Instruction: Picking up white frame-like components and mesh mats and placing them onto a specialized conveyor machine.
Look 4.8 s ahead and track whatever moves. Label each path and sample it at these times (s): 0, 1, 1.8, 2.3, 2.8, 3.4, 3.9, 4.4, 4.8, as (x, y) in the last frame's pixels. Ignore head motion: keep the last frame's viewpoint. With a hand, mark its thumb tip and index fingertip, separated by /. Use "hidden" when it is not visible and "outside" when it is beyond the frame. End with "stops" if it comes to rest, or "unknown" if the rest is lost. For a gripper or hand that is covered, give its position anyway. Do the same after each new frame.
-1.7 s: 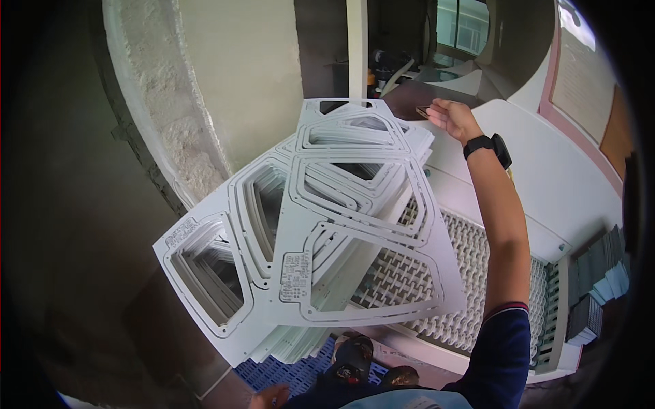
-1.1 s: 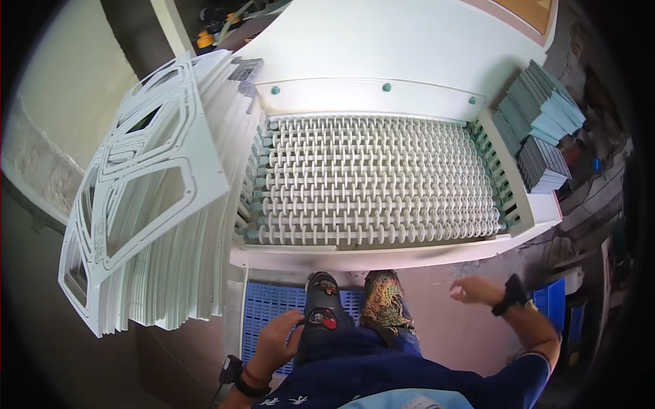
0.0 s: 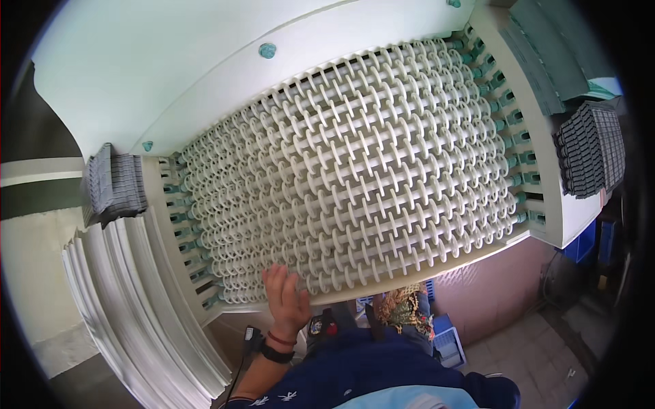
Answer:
white cut-out frame panel: (97, 286) (97, 286) (106, 302) (104, 309) (102, 315) (300, 318) (262, 296) (266, 300) (260, 320)
white cut-out frame panel: (109, 350) (109, 350) (112, 368) (111, 369) (115, 382) outside (256, 385) outside outside
left hand: (301, 287)/(293, 271) outside outside/(156, 408) outside outside (231, 389)/(236, 374) (248, 350)/(260, 341) (249, 324)/(264, 314) (266, 320)/(279, 311)
right hand: (435, 374)/(436, 380) (140, 390)/(155, 361) (150, 400)/(149, 378) (140, 395)/(139, 369) (135, 401)/(132, 377) (403, 349)/(401, 336) (342, 312)/(339, 303) (425, 305)/(419, 305) (436, 283)/(428, 284)

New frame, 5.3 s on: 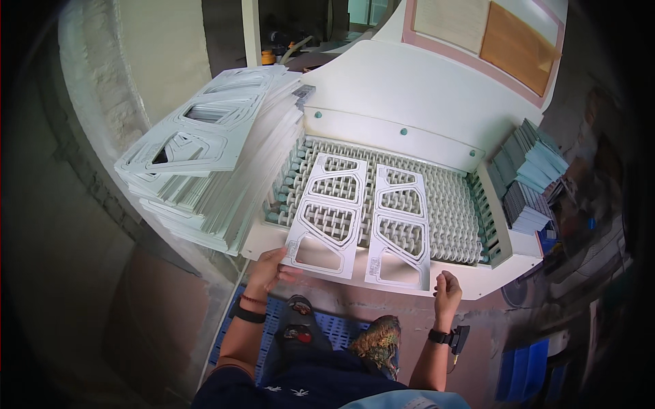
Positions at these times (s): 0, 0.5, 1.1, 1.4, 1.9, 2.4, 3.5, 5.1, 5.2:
white cut-out frame panel: (331, 204) (318, 191) stops
white cut-out frame panel: hidden hidden (218, 110) (221, 107) (262, 101) (379, 203) (155, 319) (254, 267) (254, 267)
white cut-out frame panel: hidden hidden (220, 107) (223, 104) (263, 98) (380, 202) (155, 319) (254, 267) (254, 267)
white cut-out frame panel: (208, 115) (208, 115) (231, 104) (232, 101) (269, 97) (381, 201) (156, 316) (254, 267) (255, 266)
left hand: (282, 249)/(293, 252) (251, 286)/(257, 283) (263, 303)/(270, 300) (274, 303)/(282, 298) (274, 308)/(283, 303) (296, 288)/(326, 286) (236, 327)/(246, 316) (302, 297)/(318, 299) (302, 297)/(318, 299)
right hand: (441, 275)/(441, 273) (313, 172)/(324, 170) (279, 124)/(289, 147) (275, 122)/(278, 140) (351, 150)/(337, 163) (423, 282)/(413, 286) (239, 338)/(242, 333) (287, 275)/(292, 273) (287, 276)/(292, 273)

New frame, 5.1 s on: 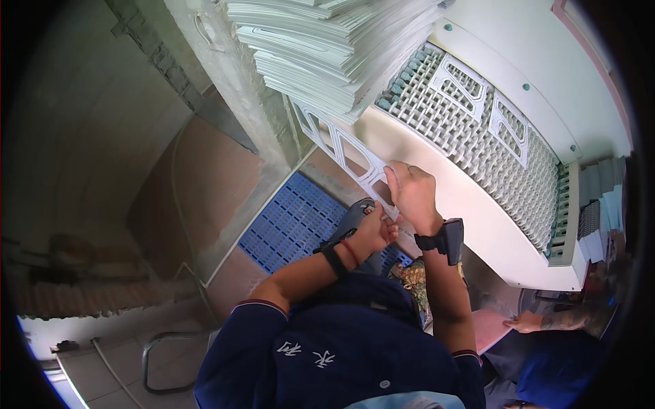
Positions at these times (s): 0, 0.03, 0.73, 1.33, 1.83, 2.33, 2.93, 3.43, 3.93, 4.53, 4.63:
white cut-out frame panel: (343, 151) (344, 151) (356, 149) (363, 142) (328, 153) (190, 185) (199, 117) (330, 151) (353, 131) (300, 149) (287, 149)
white cut-out frame panel: (343, 151) (344, 151) (356, 149) (363, 142) (328, 153) (190, 185) (199, 117) (330, 151) (353, 131) (300, 149) (287, 149)
white cut-out frame panel: (343, 151) (344, 151) (356, 149) (363, 142) (328, 153) (190, 185) (199, 117) (330, 151) (353, 131) (300, 149) (287, 149)
left hand: (377, 202)/(394, 210) (377, 202)/(394, 211) (386, 195)/(404, 205) (399, 192)/(413, 204) (361, 205)/(378, 214) (240, 281)/(256, 245) (262, 252)/(290, 231) (389, 177)/(408, 176) (394, 173)/(415, 177) (333, 201)/(353, 197) (322, 211)/(338, 203)
right hand: (388, 171)/(395, 170) (388, 172)/(395, 171) (388, 164)/(393, 163) (406, 153)/(410, 150) (372, 167)/(374, 163) (326, 174)/(318, 187) (399, 200)/(391, 185) (385, 168)/(393, 166) (392, 150)/(403, 152) (377, 157)/(378, 157) (377, 153)/(376, 154)

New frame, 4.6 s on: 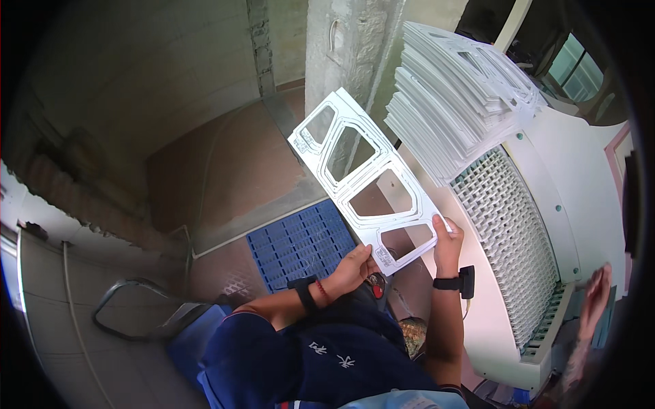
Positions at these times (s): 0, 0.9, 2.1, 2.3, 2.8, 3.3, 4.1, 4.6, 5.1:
white cut-out frame panel: (364, 179) (412, 204) (472, 160) (492, 156) (489, 146) (494, 247) (465, 250) (468, 209) (474, 203)
white cut-out frame panel: (364, 179) (439, 211) (522, 189) (537, 187) (529, 174) (533, 285) (514, 284) (561, 302) (558, 277)
white cut-out frame panel: (364, 179) (413, 205) (475, 161) (494, 157) (492, 149) (500, 254) (474, 260) (511, 293) (509, 283)
left hand: (367, 244)/(382, 243) (429, 252)/(436, 253) (423, 285)/(447, 277) (438, 271)/(457, 264) (430, 241)/(440, 232) (407, 276)/(416, 271) (418, 261)/(423, 265) (433, 208)/(435, 214) (441, 199)/(441, 207)
right hand: (435, 217)/(432, 217) (452, 230)/(456, 233) (511, 280)/(503, 270) (511, 282)/(502, 274) (490, 275)/(492, 267) (454, 313)/(455, 309) (446, 332)/(438, 331) (485, 350)/(478, 347) (496, 341)/(491, 338)

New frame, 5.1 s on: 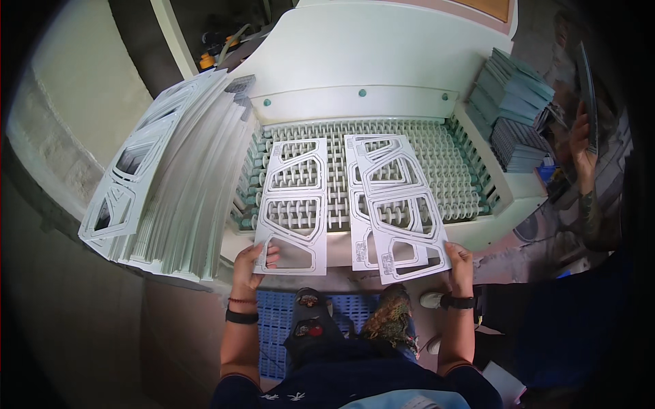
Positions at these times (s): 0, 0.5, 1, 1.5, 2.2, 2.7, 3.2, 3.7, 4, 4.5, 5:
white cut-out frame panel: (295, 196) (294, 188) (294, 161) stops
white cut-out frame panel: (384, 194) (368, 139) stops
white cut-out frame panel: (399, 196) (445, 185) (434, 158) stops
bunch of dark mesh mats: (588, 102) (588, 102) (588, 102) (466, 214) (345, 276) (275, 277) (249, 274) (228, 283) (240, 282) (282, 285) (322, 292)
stack of dark mesh mats: (242, 88) (242, 88) (242, 88) (242, 88) (242, 88) (242, 88) (252, 84) (252, 83) (279, 68) (427, 136) (510, 211)
left hand: (258, 244)/(268, 244) (243, 254)/(253, 252) (223, 275)/(230, 271) (246, 287)/(255, 284) (320, 296)/(329, 284) (280, 307)/(287, 296) (275, 308)/(282, 302) (266, 313)/(274, 306) (270, 311)/(277, 304) (282, 297)/(291, 291) (305, 298)/(315, 292)
right hand: (448, 244)/(440, 247) (488, 229)/(481, 235) (496, 256)/(487, 260) (486, 224)/(473, 209) (354, 261)/(342, 239) (295, 103)/(286, 117) (253, 82)/(250, 95) (260, 87)/(261, 90) (311, 83)/(310, 85) (462, 181)/(457, 178) (532, 245)/(528, 244)

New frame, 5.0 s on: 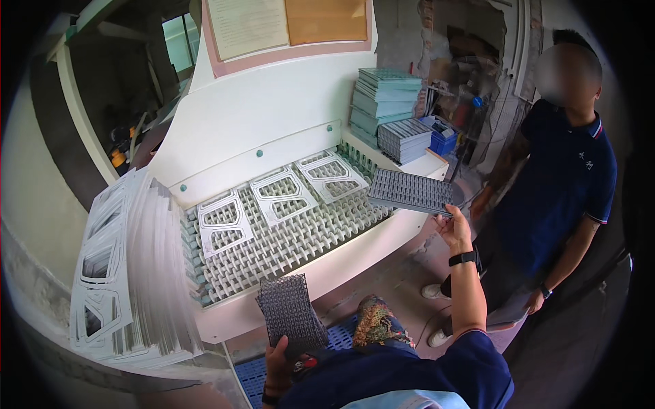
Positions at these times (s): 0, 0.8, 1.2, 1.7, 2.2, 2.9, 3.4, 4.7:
bunch of dark mesh mats: (292, 314) (289, 307) (279, 292) (270, 287) (267, 265) (319, 226) (354, 201) (302, 262)
stack of dark mesh mats: (413, 191) (420, 168) stops
dark mesh mat: hidden hidden hidden hidden (224, 280) (217, 255) stops
dark mesh mat: hidden hidden hidden hidden (242, 274) (248, 255) (258, 232) (258, 232)
dark mesh mat: hidden hidden hidden hidden hidden (296, 232) (293, 214) (293, 214)
dark mesh mat: hidden hidden hidden hidden hidden (312, 228) (349, 202) (333, 194)
left hand: (285, 338)/(290, 331) (293, 324)/(294, 317) (278, 310)/(280, 302) (249, 309)/(263, 299) (239, 286)/(244, 288) (293, 276)/(266, 262) (326, 262)/(308, 240) (248, 312)/(251, 311)
right hand: (449, 205)/(445, 206) (451, 160)/(446, 166) (350, 266)/(346, 274) (289, 288)/(292, 289) (281, 266)/(288, 272) (329, 228)/(335, 233) (368, 202)/(374, 206) (316, 267)/(319, 269)

